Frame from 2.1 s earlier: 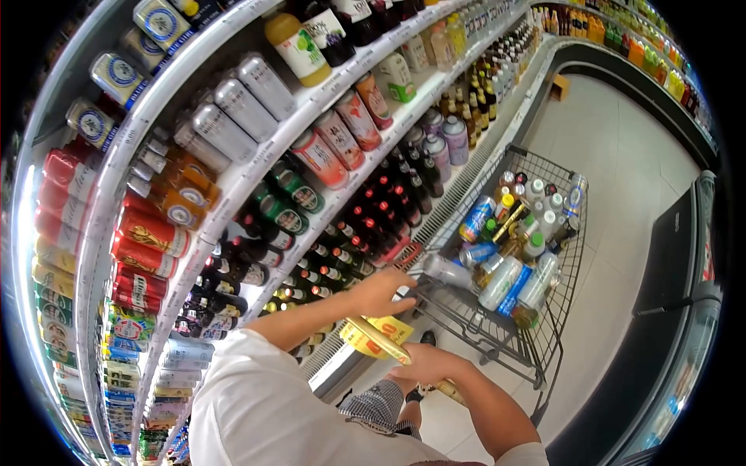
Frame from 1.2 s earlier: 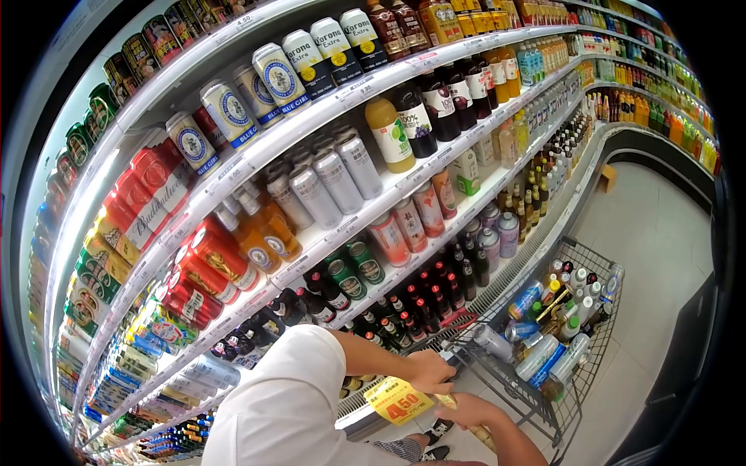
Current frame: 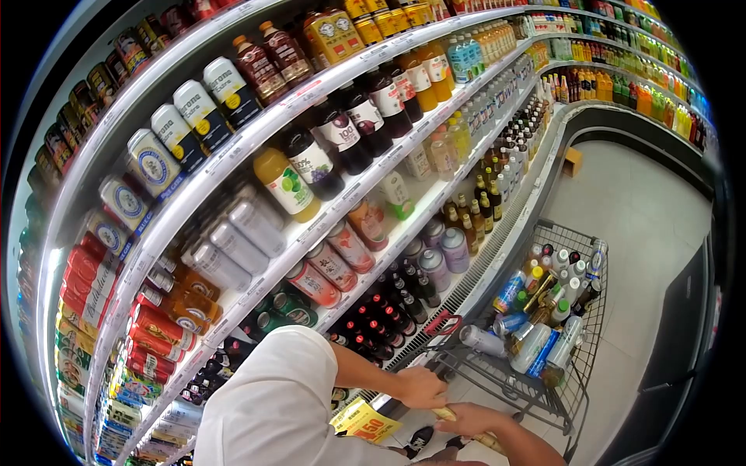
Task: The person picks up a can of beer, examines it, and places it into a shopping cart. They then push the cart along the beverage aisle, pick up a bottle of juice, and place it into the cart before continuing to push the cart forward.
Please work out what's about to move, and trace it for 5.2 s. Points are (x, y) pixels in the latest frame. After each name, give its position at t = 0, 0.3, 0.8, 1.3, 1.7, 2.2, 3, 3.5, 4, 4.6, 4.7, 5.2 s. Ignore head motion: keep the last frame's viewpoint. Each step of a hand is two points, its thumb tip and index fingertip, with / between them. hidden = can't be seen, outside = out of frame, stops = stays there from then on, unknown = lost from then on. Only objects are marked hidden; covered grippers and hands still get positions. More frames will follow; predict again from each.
wire shopping cart with yellow handle: (521, 330) (539, 312) (565, 286) (574, 265) (577, 244) (580, 220) (582, 191) (585, 176) (582, 160) (585, 148) (585, 147) (585, 142)
left hand: (445, 398)/(428, 394) (464, 386)/(446, 384) (497, 357)/(477, 357) (505, 329)/(491, 329) (517, 300)/(504, 302) (530, 270)/(518, 273) (543, 229)/(531, 234) (548, 210)/(537, 215) (552, 191)/(542, 196) (557, 174)/(550, 178) (558, 172)/(551, 176) (558, 166)/(551, 168)
right hand: (434, 426)/(441, 423) (455, 415)/(462, 415) (489, 390)/(495, 388) (503, 360)/(509, 361) (516, 333)/(518, 335) (535, 295)/(536, 299) (549, 247)/(548, 254) (555, 224)/(554, 232) (559, 204)/(558, 214) (567, 185)/(568, 193) (567, 183)/(568, 191) (569, 172)/(570, 181)

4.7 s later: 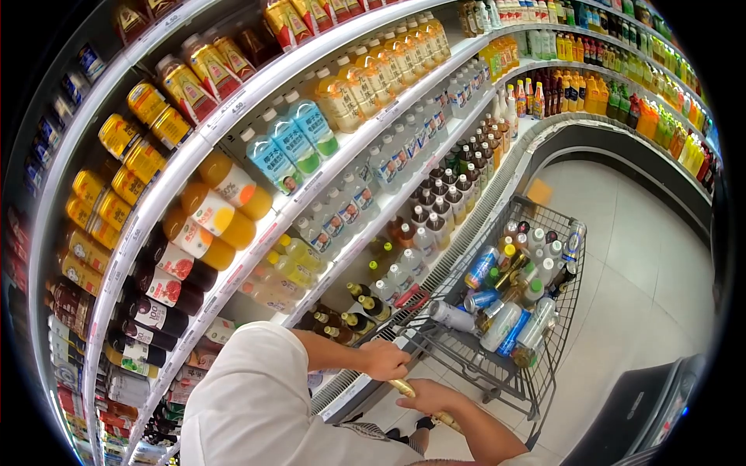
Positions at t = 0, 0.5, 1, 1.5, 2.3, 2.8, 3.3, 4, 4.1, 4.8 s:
wire shopping cart with yellow handle: (497, 309) (505, 292) (518, 278) (528, 263) (544, 228) (550, 209) (558, 199) (569, 185) (569, 184) (579, 177)
left hand: (403, 370)/(394, 367) (414, 353)/(405, 350) (429, 336)/(419, 334) (447, 311)/(437, 310) (477, 267)/(467, 266) (490, 244)/(480, 243) (502, 225)/(492, 225) (526, 213)/(515, 209) (527, 217)/(517, 210) (529, 206)/(520, 204)
right hand: (396, 403)/(408, 399) (410, 387)/(420, 384) (425, 371)/(432, 367) (445, 345)/(448, 341) (473, 299)/(472, 302) (488, 272)/(486, 276) (503, 249)/(506, 253) (552, 255)/(559, 249) (572, 275)/(580, 272) (588, 262)/(598, 274)

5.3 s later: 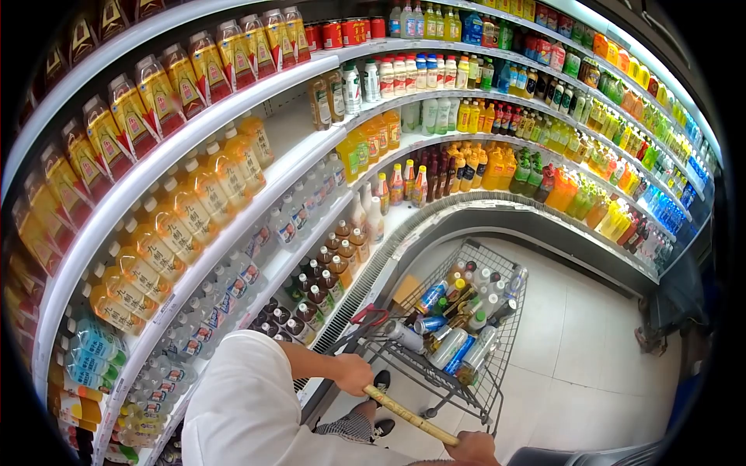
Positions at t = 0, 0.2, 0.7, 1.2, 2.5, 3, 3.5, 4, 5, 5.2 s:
wire shopping cart with yellow handle: (445, 336) (452, 330) (460, 315) (472, 294) (491, 253) (493, 251) (501, 244) (508, 235) (517, 230) (518, 230)
left hand: (361, 393)/(353, 384) (369, 386)/(361, 376) (383, 370)/(374, 361) (395, 347)/(388, 340) (435, 288)/(429, 282) (441, 284)/(434, 277) (449, 277)/(442, 272) (458, 264)/(451, 261) (470, 249)/(462, 245) (471, 248)/(464, 243)
right hand: (445, 444)/(459, 444) (452, 437)/(466, 438) (464, 421)/(476, 423) (474, 400)/(483, 402) (498, 345)/(506, 350) (503, 342)/(511, 346) (509, 334)/(516, 340) (515, 319)/(522, 325) (522, 303)/(529, 311) (522, 302)/(530, 310)

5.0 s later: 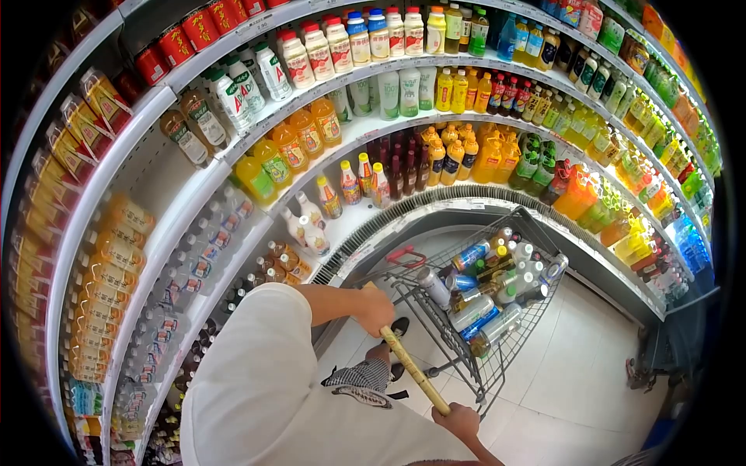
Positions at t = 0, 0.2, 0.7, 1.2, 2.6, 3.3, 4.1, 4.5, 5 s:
wire shopping cart with yellow handle: (469, 305) (471, 303) (477, 295) (490, 276) (521, 244) (527, 243) (541, 243) (547, 242) (557, 243)
left hand: (376, 334)/(371, 323) (379, 333)/(375, 320) (392, 321)/(389, 309) (412, 302)/(408, 290) (457, 252)/(454, 243) (465, 248)/(463, 240) (484, 238)/(481, 229) (491, 234)/(488, 226) (507, 227)/(505, 220)
right hand: (436, 411)/(448, 418) (438, 408)/(450, 416) (449, 398)/(460, 405) (465, 382)/(474, 389) (491, 342)/(498, 351) (495, 338)/(502, 346) (505, 327)/(509, 337) (509, 323)/(513, 333) (510, 318)/(516, 329)

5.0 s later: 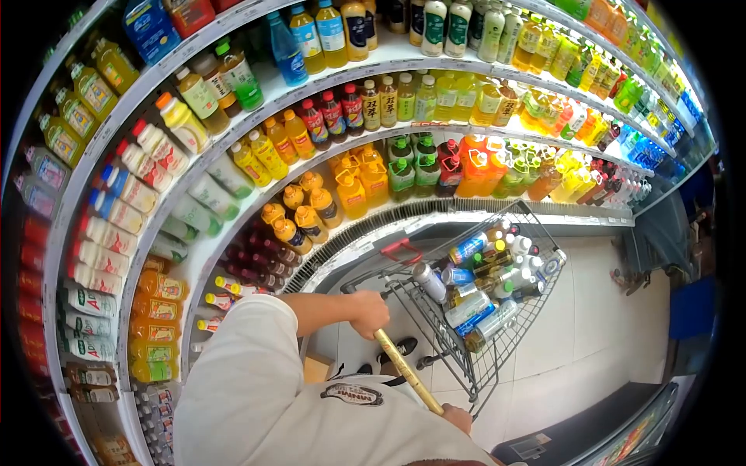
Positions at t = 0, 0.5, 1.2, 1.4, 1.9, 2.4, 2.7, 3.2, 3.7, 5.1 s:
wire shopping cart with yellow handle: (462, 301) (484, 288) (507, 271) (510, 268) (513, 268) (517, 264) (520, 260) (528, 251) (533, 239) (564, 232)
left hand: (369, 336)/(365, 324) (395, 312)/(390, 300) (422, 285)/(419, 272) (426, 282)/(422, 270) (426, 281)/(423, 270) (430, 275)/(427, 263) (435, 267)/(431, 255) (447, 251)/(442, 240) (459, 236)/(455, 226) (507, 221)/(503, 212)
right hand: (425, 414)/(441, 415) (443, 397)/(454, 399) (463, 375)/(471, 379) (465, 373)/(473, 378) (463, 372)/(472, 377) (466, 368)/(473, 373) (472, 361)/(478, 367) (479, 347)/(484, 354) (486, 331)/(490, 338) (525, 310)/(532, 317)

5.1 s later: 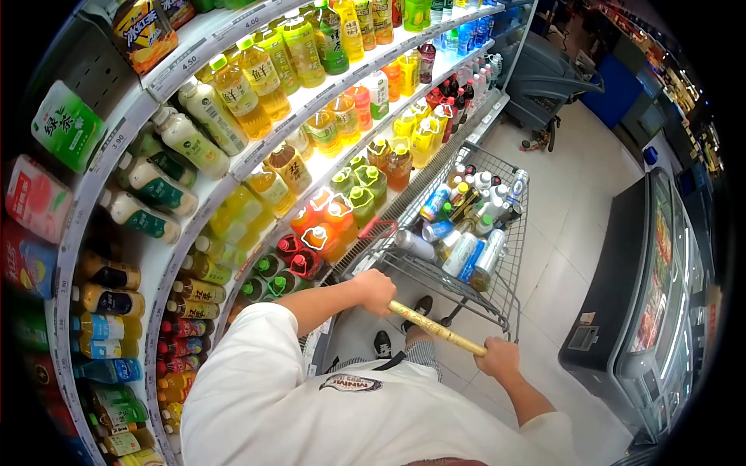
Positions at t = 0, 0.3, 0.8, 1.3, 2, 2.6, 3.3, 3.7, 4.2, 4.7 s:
wire shopping cart with yellow handle: (457, 247) (463, 235) (471, 225) (468, 224) (473, 216) (479, 212) (481, 212) (486, 209) stops
pink peach juice bottle: (360, 107) (360, 107) (360, 107) (360, 107) (372, 116) (366, 111) (484, 141) (490, 176) (500, 179) (504, 191)
left hand: (386, 313)/(376, 302) (396, 301)/(385, 291) (424, 264)/(417, 250) (383, 118)/(365, 101) (375, 97)/(366, 85) (377, 98)/(364, 94) (478, 92)/(474, 106) (503, 124)/(499, 141) (514, 127)/(510, 143) (522, 142)/(516, 158)
right hand: (477, 353)/(488, 351) (486, 342)/(496, 340) (495, 331)/(500, 329) (497, 326)/(502, 326) (502, 319)/(508, 320) (507, 312)/(514, 314) (508, 307)/(515, 309) (512, 302)/(518, 302) stops

